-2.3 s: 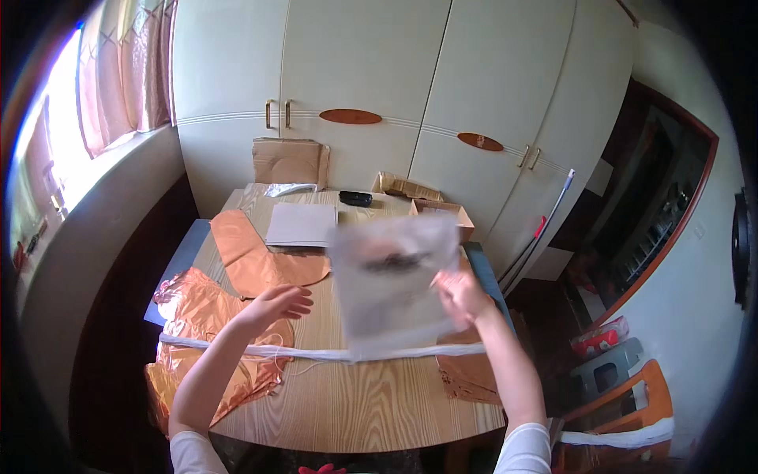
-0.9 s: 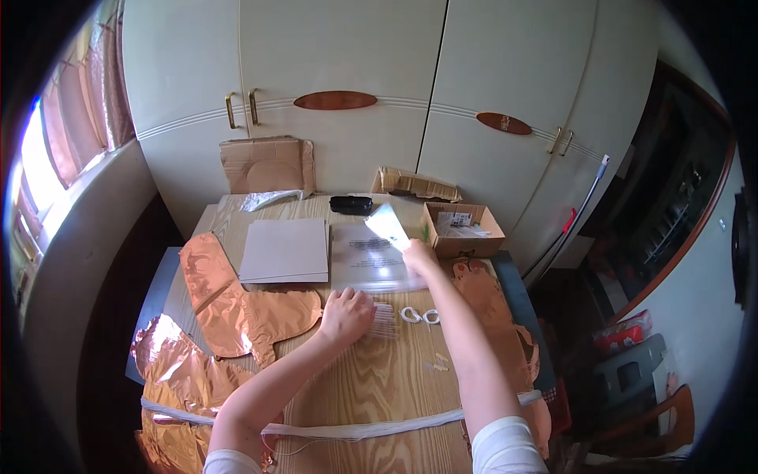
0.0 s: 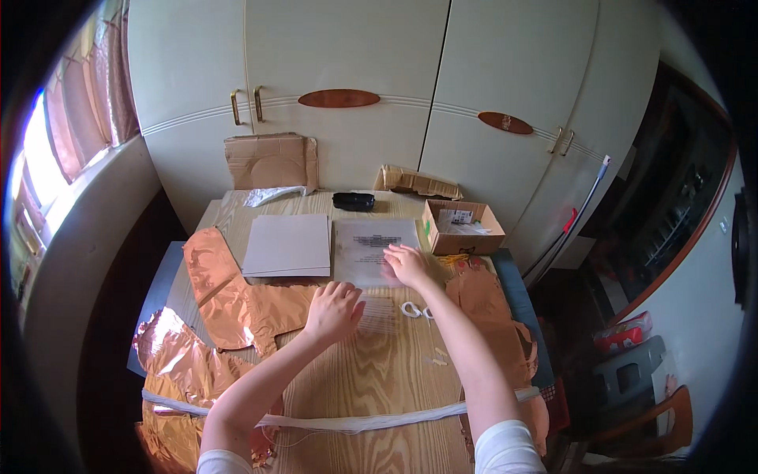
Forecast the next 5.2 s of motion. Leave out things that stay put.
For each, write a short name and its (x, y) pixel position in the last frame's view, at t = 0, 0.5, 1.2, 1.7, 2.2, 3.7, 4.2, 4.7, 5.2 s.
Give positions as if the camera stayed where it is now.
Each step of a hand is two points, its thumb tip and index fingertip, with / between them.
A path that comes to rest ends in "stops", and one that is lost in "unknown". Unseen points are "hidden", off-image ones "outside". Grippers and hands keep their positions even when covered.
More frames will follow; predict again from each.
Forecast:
clear plastic bag: (375, 249) (383, 225) (493, 205) (497, 210) (500, 210) (352, 405) (339, 463) (339, 281) (376, 226)
clear plastic bag: hidden hidden (380, 252) (380, 252) (378, 247) (352, 452) (342, 467) (339, 281) (376, 226)
left hand: (361, 305)/(359, 293) (349, 308)/(348, 293) (377, 275)/(373, 251) (372, 268)/(371, 264) (375, 251)/(373, 248) (310, 455)/(290, 440) (296, 439)/(295, 428) (293, 280)/(291, 250) (349, 215)/(340, 203)
right hand: (385, 255)/(384, 250) (406, 218)/(406, 214) (498, 232)/(485, 221) (499, 236)/(485, 227) (501, 236)/(488, 226) (389, 354)/(387, 341) outside/(369, 463) outside/(388, 460) (401, 462)/(398, 443)

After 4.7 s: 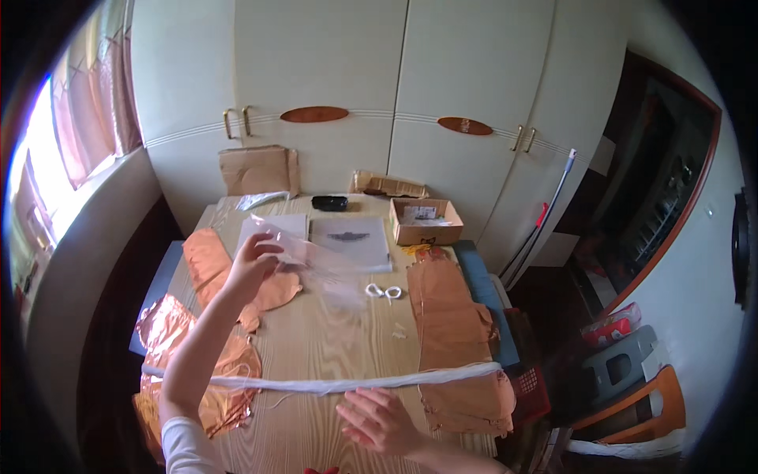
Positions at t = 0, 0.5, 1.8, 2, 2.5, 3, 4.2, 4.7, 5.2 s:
clear plastic bag: (310, 261) (351, 224) hidden hidden hidden hidden hidden hidden hidden
clear plastic bag: (310, 261) (351, 224) hidden hidden hidden hidden hidden hidden hidden
white ribbon strand: hidden hidden hidden hidden hidden (282, 391) (315, 337) (292, 370) (299, 360)
left hand: (273, 260)/(272, 236) (327, 214)/(320, 206) unknown
right hand: (347, 428)/(342, 406) (355, 411)/(350, 389) unknown

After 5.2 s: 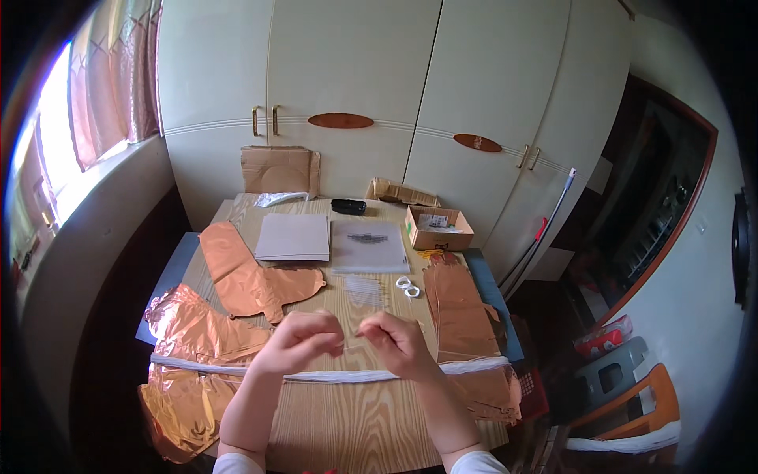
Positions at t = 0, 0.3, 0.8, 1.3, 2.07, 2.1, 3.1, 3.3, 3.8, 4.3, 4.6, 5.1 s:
white ribbon strand: (351, 338) (344, 344) (353, 334) (348, 335) (346, 308) (350, 320) (364, 317) (362, 327) (349, 303) (344, 299) (357, 320) (359, 324)
left hand: (333, 335)/(338, 338) (330, 338)/(333, 336) (331, 327)/(331, 329) (337, 323)/(335, 326) (338, 313)/(346, 310) (339, 319)/(348, 318) (348, 330)/(361, 320) (355, 336)/(366, 331) (343, 314)/(356, 297) (341, 311)/(351, 298) (348, 325)/(360, 320) (360, 334)/(361, 329)
right hand: (358, 336)/(354, 334) (353, 337)/(351, 338) (355, 337)/(351, 336) (353, 335)/(352, 335) (357, 338)/(355, 337) (362, 333)/(361, 331) (369, 322)/(373, 320) (370, 321)/(373, 317) (359, 316)/(354, 304) (363, 324)/(352, 315) (379, 318)/(369, 307) (371, 326)/(371, 319)

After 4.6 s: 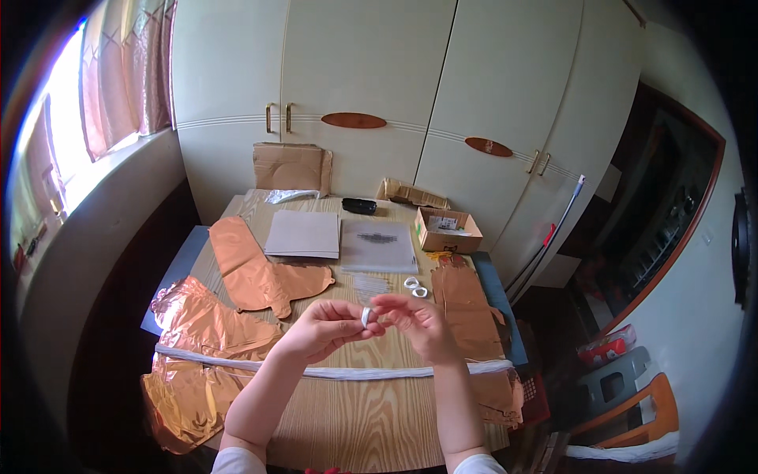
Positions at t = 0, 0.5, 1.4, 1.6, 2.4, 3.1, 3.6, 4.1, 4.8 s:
white ribbon strand: (366, 316) (368, 321) (373, 319) (376, 314) (373, 302) (432, 280) (421, 290) (424, 283) (418, 285)
left hand: (357, 321)/(369, 316) (369, 330)/(369, 326) (368, 323)/(365, 296) (367, 319)/(363, 302) (368, 309)/(362, 297) (353, 298)/(349, 288) (349, 298)/(347, 290) (350, 298)/(349, 291) (339, 307)/(339, 298)
right hand: (388, 316)/(378, 304) (379, 324)/(379, 316) (386, 328)/(390, 314) (387, 322)/(393, 310) (383, 309)/(381, 292) (437, 275)/(437, 276) (426, 288)/(426, 287) (427, 277)/(426, 279) (352, 358)/(351, 354)

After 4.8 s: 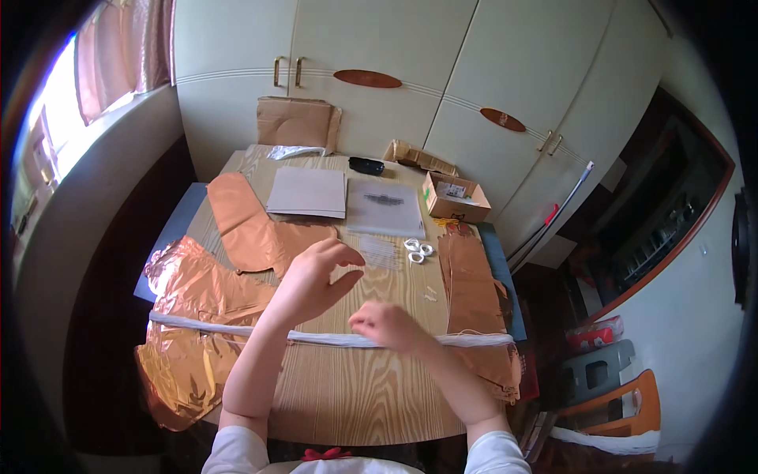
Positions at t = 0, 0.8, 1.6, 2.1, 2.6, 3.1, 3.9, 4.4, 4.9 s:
white ribbon strand: hidden (353, 343) (372, 280) (370, 293) (358, 296) (388, 303) (375, 280) (371, 281) (368, 295)
left hand: (354, 272)/(354, 262) (360, 298)/(356, 288) (373, 292)/(374, 295) (340, 273)/(356, 282) (353, 267)/(369, 258) (369, 301)/(381, 294) (369, 301)/(377, 298) (361, 301)/(366, 291) (363, 306)/(372, 305)
right hand: (357, 324)/(356, 320) (350, 342)/(351, 336) (377, 301)/(371, 281) (398, 288)/(388, 295) (377, 293)/(372, 298) (388, 305)/(383, 302) (387, 311)/(382, 309) (375, 312)/(371, 309) (382, 305)/(380, 301)

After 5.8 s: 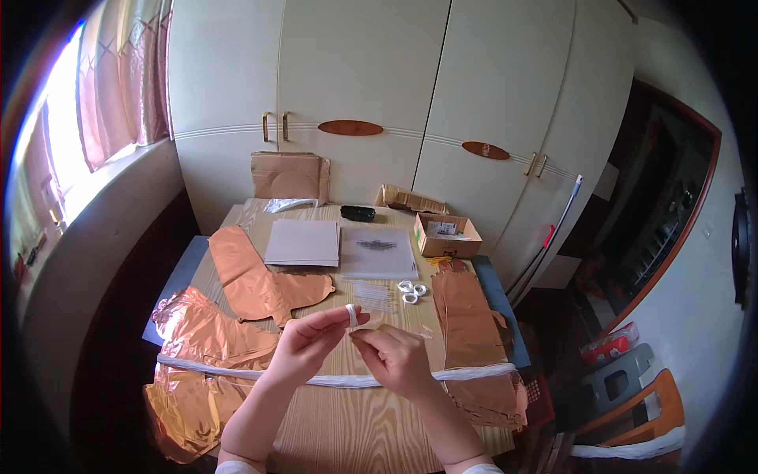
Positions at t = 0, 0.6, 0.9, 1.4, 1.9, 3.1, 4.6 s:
white ribbon strand: (352, 315) (353, 327) (352, 314) (369, 336) (360, 335) (422, 302) (413, 303)
left hand: (343, 329)/(356, 312) (348, 337)/(358, 329) (349, 326)/(358, 311) (368, 346)/(371, 337) (360, 337)/(366, 336) (315, 303)/(313, 296) (334, 376)/(337, 369)
right hand: (359, 341)/(360, 336) (365, 330)/(363, 325) (360, 332)/(364, 328) (367, 332)/(381, 327) (373, 340)/(363, 328) (425, 295)/(425, 296) (358, 374)/(357, 369)

